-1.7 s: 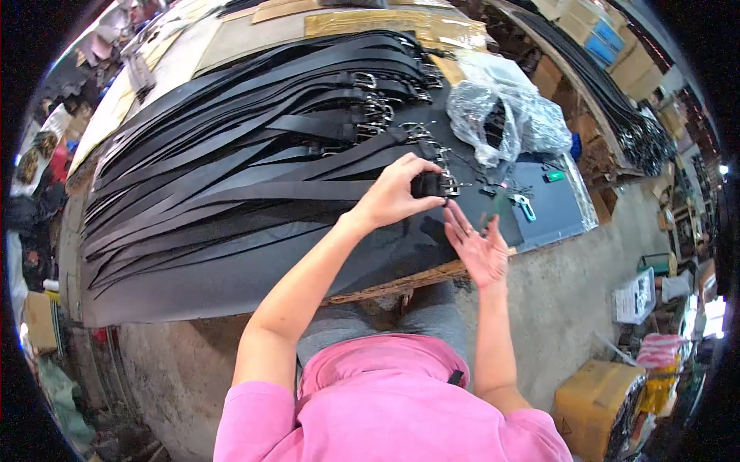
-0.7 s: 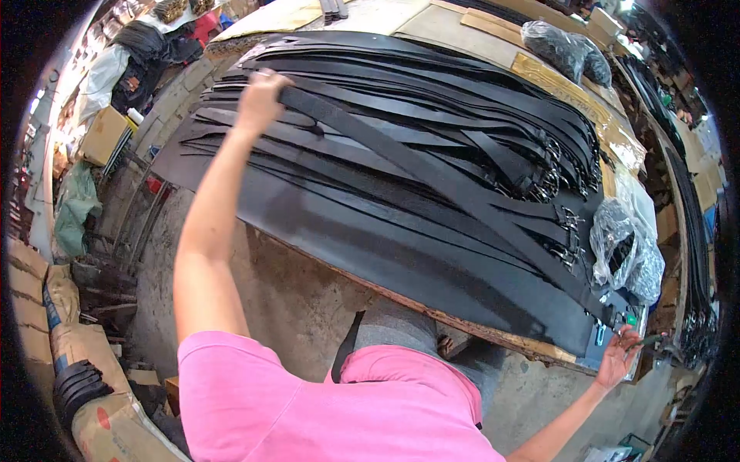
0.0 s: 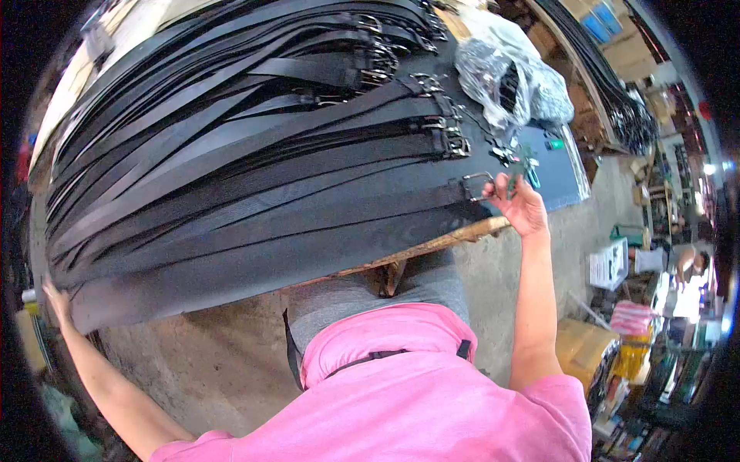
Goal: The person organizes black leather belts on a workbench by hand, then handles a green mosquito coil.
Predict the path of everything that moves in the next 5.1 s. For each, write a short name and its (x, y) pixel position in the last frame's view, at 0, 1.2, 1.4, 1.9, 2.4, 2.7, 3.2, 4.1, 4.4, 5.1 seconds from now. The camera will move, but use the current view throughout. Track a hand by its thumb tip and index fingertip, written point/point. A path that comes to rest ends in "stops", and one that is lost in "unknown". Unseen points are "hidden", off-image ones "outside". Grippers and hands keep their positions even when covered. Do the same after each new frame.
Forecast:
green mosquito coil: (518, 171) (519, 222) (507, 217) (483, 213) (479, 213) (482, 214) (500, 190) (488, 190) (499, 199) (494, 213)
black leather belt with buckle: (289, 226) (341, 241) (342, 238) (334, 240) (334, 238) (336, 237) (342, 230) (336, 233) (345, 233) (355, 229)
left hand: (58, 288)/(45, 270) (451, 204)/(452, 198) (448, 202)/(447, 199) (444, 204)/(442, 200) (443, 203)/(441, 199) (443, 205)/(441, 200) (465, 183)/(462, 178) (453, 183)/(450, 182) (453, 202)/(450, 195) (458, 200)/(461, 195)
right hand: (520, 179)/(508, 181) (521, 230)/(514, 225) (506, 226)/(500, 221) (481, 219)/(486, 218) (478, 220)/(483, 217) (481, 220)/(486, 217) (498, 195)/(498, 196) (490, 198)/(494, 195) (498, 205)/(499, 204) (494, 219)/(497, 210)

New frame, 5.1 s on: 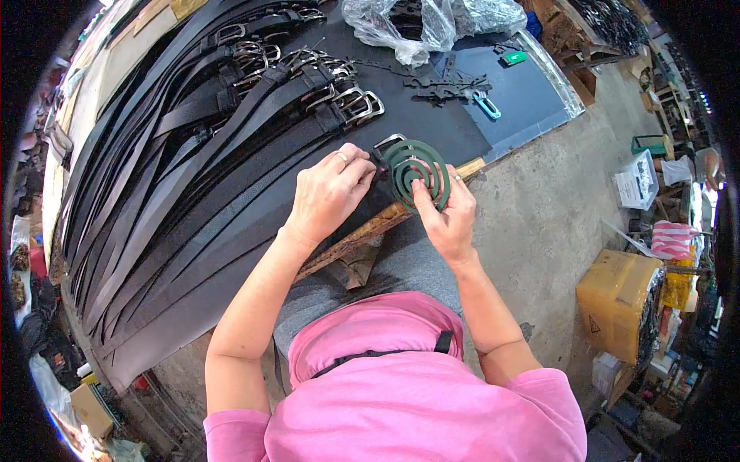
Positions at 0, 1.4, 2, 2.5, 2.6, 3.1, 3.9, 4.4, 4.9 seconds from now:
green mosquito coil: (416, 177) (375, 170) (429, 156) (436, 158) (437, 158) (450, 154) (409, 150) (394, 159) (415, 151)
black leather belt with buckle: (249, 253) (224, 268) (235, 265) (247, 255) (245, 255) (237, 255) stops
left hand: (368, 175)/(368, 169) (335, 170)/(331, 169) (357, 200)/(355, 193) (388, 198)/(378, 161) (385, 199)/(382, 166) (350, 179)/(347, 157) (359, 156)/(351, 157) (341, 156)/(336, 158) (342, 170)/(339, 144)
right hand: (418, 184)/(420, 171) (374, 177)/(381, 171) (428, 162)/(425, 157) (438, 162)/(433, 159) (438, 161)/(433, 159) (453, 161)/(449, 154) (416, 154)/(411, 149) (398, 161)/(396, 155) (423, 152)/(416, 144)

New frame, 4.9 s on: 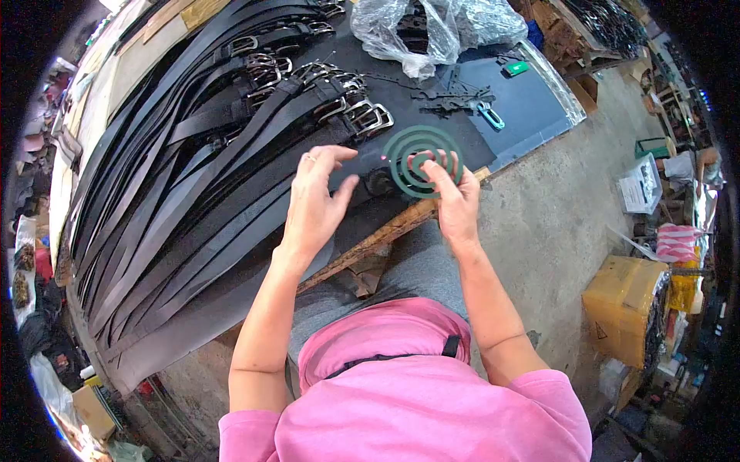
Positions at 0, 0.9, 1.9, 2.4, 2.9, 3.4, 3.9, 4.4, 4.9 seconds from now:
green mosquito coil: (423, 162) (430, 167) (420, 168) (415, 185) (414, 190) (445, 179) (433, 184) (452, 173) (490, 164)
black leather belt with buckle: (252, 263) (259, 261) (259, 260) (255, 263) (254, 269) (264, 259) (266, 260) (237, 270) (251, 259)
left hand: (354, 180)/(352, 155) (385, 175)/(371, 174) (384, 171)/(377, 177) (366, 193)/(361, 194) (363, 196)/(358, 197) (397, 194)/(396, 181) (383, 184)/(382, 180) (381, 195)/(367, 171) (408, 215)/(399, 208)
right hand: (431, 162)/(424, 155) (432, 170)/(431, 166) (425, 171)/(426, 172) (419, 189)/(418, 177) (417, 195)/(416, 180) (451, 183)/(445, 172) (437, 190)/(434, 180) (459, 178)/(454, 165) (505, 166)/(488, 158)

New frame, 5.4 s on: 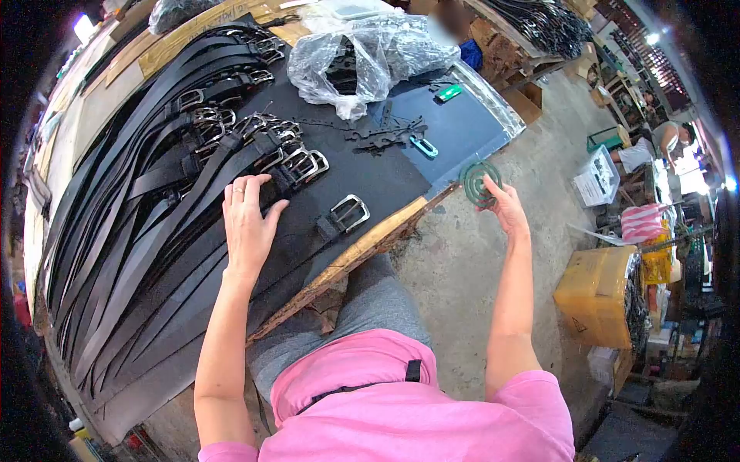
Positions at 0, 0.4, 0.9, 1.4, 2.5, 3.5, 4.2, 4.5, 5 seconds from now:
green mosquito coil: (480, 182) (503, 186) (474, 196) (412, 211) (365, 234) (391, 202) (386, 201) (380, 206) (367, 209)
black leather belt with buckle: (191, 256) (197, 259) (209, 292) (212, 296) (215, 295) (215, 286) (215, 291) stops
left hand: (279, 201)/(265, 178) (278, 201)/(264, 172) (316, 234)/(300, 220) (315, 249)/(307, 233) (319, 240)/(317, 235) (330, 204)/(314, 212) (331, 207)/(329, 203) (332, 210)/(328, 206) (327, 216)/(325, 211)
right hand: (487, 179)/(481, 185) (509, 184)/(498, 188) (483, 194)/(475, 202) (412, 219)/(406, 215) (365, 243)/(365, 228) (394, 204)/(385, 198) (389, 203)/(379, 201) (380, 209)/(376, 207) (370, 213)/(369, 209)

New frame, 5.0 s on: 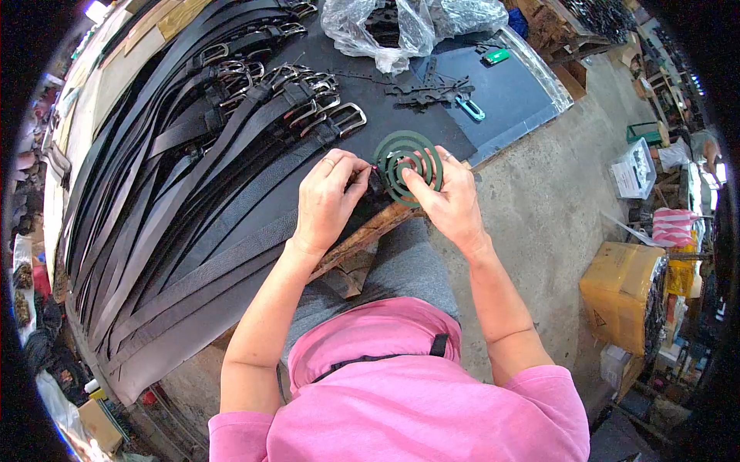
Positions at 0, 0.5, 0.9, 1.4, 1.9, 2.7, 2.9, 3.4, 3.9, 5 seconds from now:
green mosquito coil: (408, 169) (411, 166) (427, 184) (428, 189) (421, 189) (419, 190) (432, 183) (389, 180) (385, 179) (412, 167)
left hand: (363, 174)/(361, 168) (363, 177)/(357, 172) (368, 184)/(372, 172) (372, 186)/(372, 181) (368, 186)/(374, 181) (367, 186)/(372, 181) (359, 177)/(359, 171) (343, 177)/(339, 173) (342, 180)/(338, 175) (356, 171)/(351, 166)
right hand: (411, 173)/(410, 169) (412, 170)/(412, 167) (424, 190)/(423, 182) (426, 196)/(426, 185) (421, 198)/(422, 187) (420, 197)/(419, 188) (428, 189)/(427, 180) (390, 188)/(390, 180) (386, 185)/(387, 180) (415, 169)/(406, 163)

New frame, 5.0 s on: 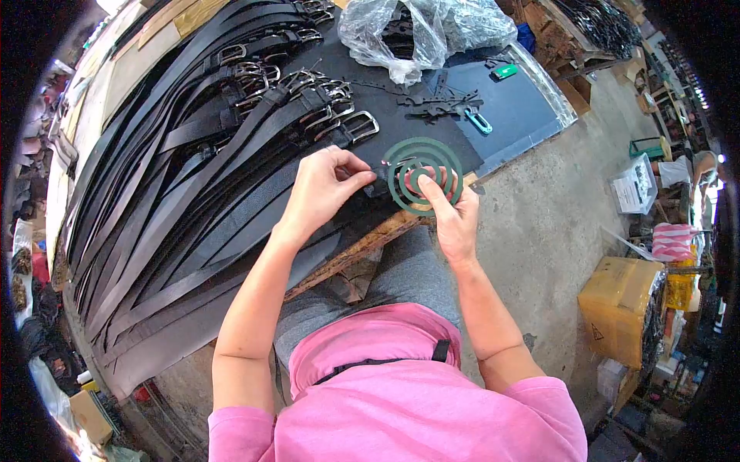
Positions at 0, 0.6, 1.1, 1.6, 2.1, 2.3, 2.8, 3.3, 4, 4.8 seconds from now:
green mosquito coil: (423, 176) (406, 178) (409, 177) (454, 178) (432, 190) (431, 190) (437, 186) (429, 188) (435, 176) (434, 173)
black leather belt with buckle: (235, 254) (234, 254) (233, 255) (248, 250) (250, 249) (248, 250) (248, 251) (248, 250) (239, 252) (241, 255)
left hand: (368, 177)/(363, 172) (362, 174)/(356, 172) (359, 171)/(351, 165) (389, 198)/(389, 180) (383, 188)/(382, 185) (376, 184)/(374, 180) (380, 191)/(379, 189) (378, 190)/(379, 184) (364, 187)/(361, 179) (359, 163)/(355, 155)
right hand: (426, 177)/(417, 171) (407, 181)/(407, 177) (410, 179)/(410, 177) (454, 180)/(449, 174) (430, 195)/(430, 184) (430, 195)/(430, 184) (434, 191)/(432, 181) (428, 197)/(428, 185) (436, 178)/(432, 170) (435, 176)/(428, 172)

